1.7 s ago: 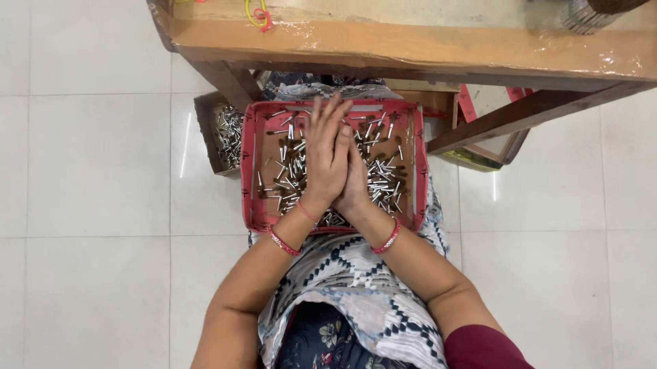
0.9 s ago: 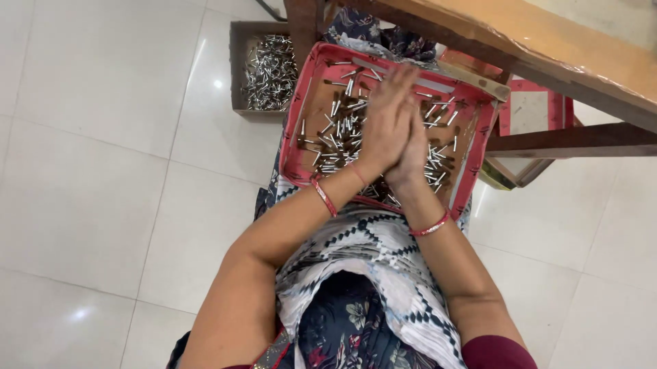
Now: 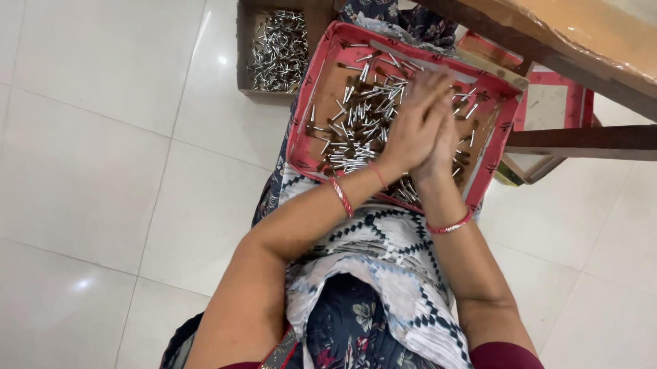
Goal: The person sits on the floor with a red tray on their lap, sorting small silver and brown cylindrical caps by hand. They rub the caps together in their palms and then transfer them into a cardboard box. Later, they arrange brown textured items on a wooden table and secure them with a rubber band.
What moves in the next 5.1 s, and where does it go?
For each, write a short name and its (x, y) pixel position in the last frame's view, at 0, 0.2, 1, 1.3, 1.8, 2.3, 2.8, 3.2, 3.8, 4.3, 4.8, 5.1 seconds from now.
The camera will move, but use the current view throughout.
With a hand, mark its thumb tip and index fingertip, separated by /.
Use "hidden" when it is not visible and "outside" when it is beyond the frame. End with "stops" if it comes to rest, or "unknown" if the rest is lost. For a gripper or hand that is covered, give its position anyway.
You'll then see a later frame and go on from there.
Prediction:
bundle of silver and brown caps: hidden hidden hidden hidden (450, 138) (435, 145) (423, 138) (424, 131) (422, 133) (429, 131) hidden hidden
left hand: (447, 100)/(456, 71) (453, 113)/(461, 84) (444, 110)/(453, 84) (438, 102)/(446, 73) (469, 143)/(477, 90) (459, 112)/(474, 84) (437, 96)/(447, 77) (435, 148)/(436, 138) (425, 91)/(439, 78) (444, 106)/(455, 85) (453, 128)/(466, 102) (446, 112)/(455, 87)
right hand: (453, 106)/(444, 73) (456, 102)/(443, 69) (456, 101)/(440, 68) (453, 102)/(429, 85) (471, 123)/(462, 82) (447, 121)/(433, 98) (431, 117)/(426, 101) (435, 118)/(427, 110) (440, 114)/(433, 101) (442, 119)/(424, 106) (456, 119)/(444, 84) (453, 115)/(436, 91)

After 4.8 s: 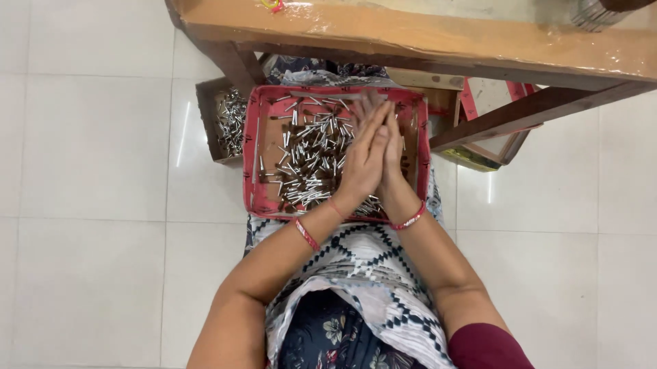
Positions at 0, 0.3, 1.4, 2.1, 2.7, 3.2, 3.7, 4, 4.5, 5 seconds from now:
left hand: (384, 130)/(388, 104) (375, 119)/(377, 95) (369, 104)/(369, 82) (387, 120)/(390, 98) (365, 96)/(363, 73) (366, 92)/(365, 69) (372, 107)/(375, 83) (370, 108)/(372, 86) (370, 110)/(373, 88) (386, 119)/(385, 95)
right hand: (384, 122)/(367, 96) (388, 118)/(370, 102) (392, 124)/(378, 116) (395, 119)/(385, 94) (386, 120)/(374, 106) (389, 115)/(375, 102) (387, 117)/(372, 103) (384, 129)/(369, 123) (389, 129)/(370, 118) (391, 124)/(378, 103)

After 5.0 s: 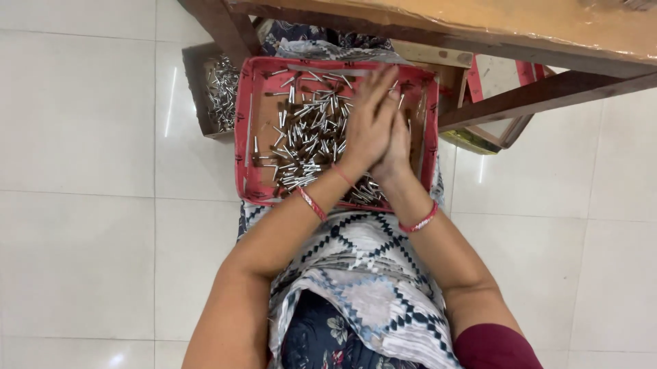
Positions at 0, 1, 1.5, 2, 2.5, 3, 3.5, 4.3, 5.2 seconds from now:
bundle of silver and brown caps: hidden hidden (399, 128) (382, 120) (375, 122) (367, 130) (369, 130) (361, 128) (357, 132)
left hand: (394, 94)/(395, 67) (400, 112)/(402, 84) (415, 118)/(410, 90) (365, 147)/(362, 124) (351, 140)/(349, 136) (342, 134)/(335, 124) (367, 129)/(365, 106) (346, 150)/(348, 137) (346, 145)/(331, 132)
right hand: (400, 100)/(385, 75) (403, 98)/(385, 76) (413, 114)/(391, 81) (404, 103)/(387, 83) (403, 106)/(372, 98) (390, 109)/(370, 106) (385, 110)/(370, 109) (383, 110)/(365, 106) (384, 112)/(358, 110)

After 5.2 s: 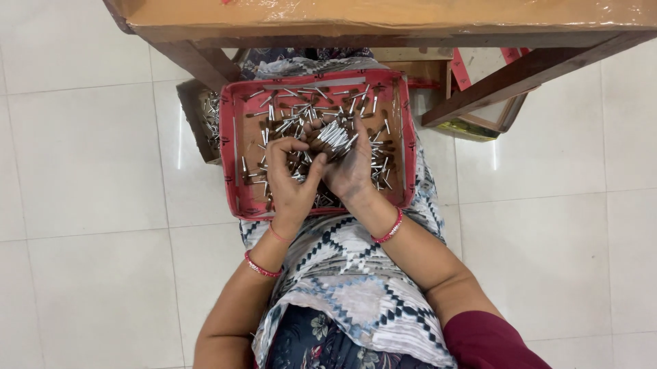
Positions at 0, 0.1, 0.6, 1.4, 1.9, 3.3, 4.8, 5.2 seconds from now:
left hand: (320, 155)/(303, 146) (305, 143)/(300, 129) (294, 121)/(300, 99) (332, 122)/(328, 95) (328, 99)/(328, 74) (355, 124)/(354, 98) (341, 82)/(335, 55) (360, 115)/(360, 87)
right hand: (355, 117)/(329, 120) (356, 116)/(331, 122) (360, 119)/(333, 123) (347, 126)/(319, 121) (356, 116)/(337, 112) (360, 115)/(347, 109) (359, 101)/(345, 95) (367, 107)/(352, 85)

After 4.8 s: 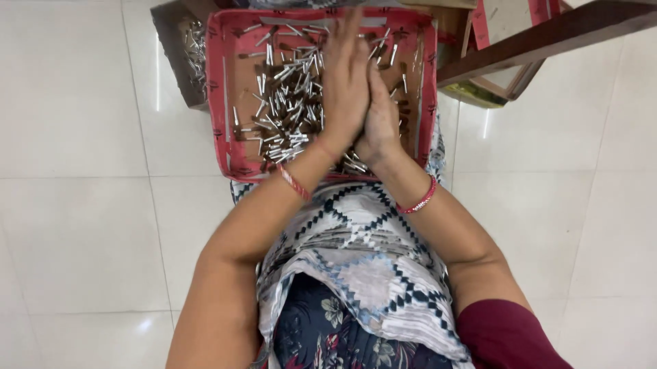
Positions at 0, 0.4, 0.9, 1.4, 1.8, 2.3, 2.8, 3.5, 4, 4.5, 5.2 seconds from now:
left hand: (363, 43)/(358, 8) (381, 85)/(383, 52) (394, 91)/(395, 54) (399, 104)/(400, 71) (358, 60)/(353, 23) (360, 63)/(353, 28) (385, 64)/(382, 23) (403, 99)/(400, 62) (380, 86)/(379, 53) (371, 74)/(373, 38) (372, 57)/(373, 21)
right hand: (378, 69)/(360, 59) (388, 76)/(372, 49) (395, 76)/(379, 47) (393, 78)/(370, 58) (384, 96)/(368, 85) (386, 90)/(371, 78) (395, 68)/(380, 34) (397, 77)/(372, 49) (383, 66)/(356, 60) (386, 65)/(365, 56) (408, 55)/(365, 36)

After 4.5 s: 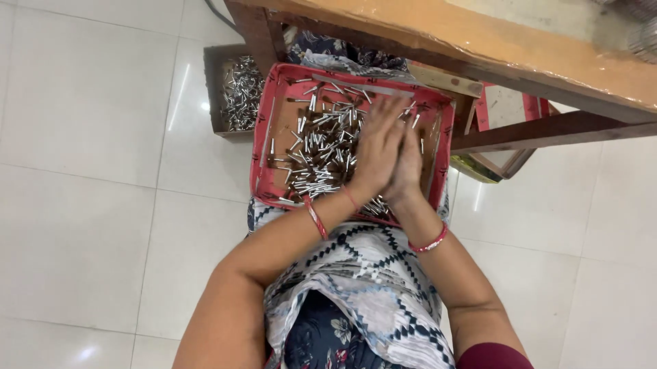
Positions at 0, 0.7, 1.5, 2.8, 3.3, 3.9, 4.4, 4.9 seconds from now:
left hand: (398, 124)/(405, 97) (401, 111)/(407, 84) (408, 120)/(410, 93) (353, 138)/(378, 103) (366, 153)/(395, 116) (405, 138)/(414, 110) stops
right hand: (409, 121)/(390, 110) (432, 116)/(395, 94) (433, 124)/(396, 104) (425, 166)/(410, 136) (436, 168)/(388, 140) (436, 117)/(391, 96) (427, 115)/(385, 103) (419, 109)/(372, 105)

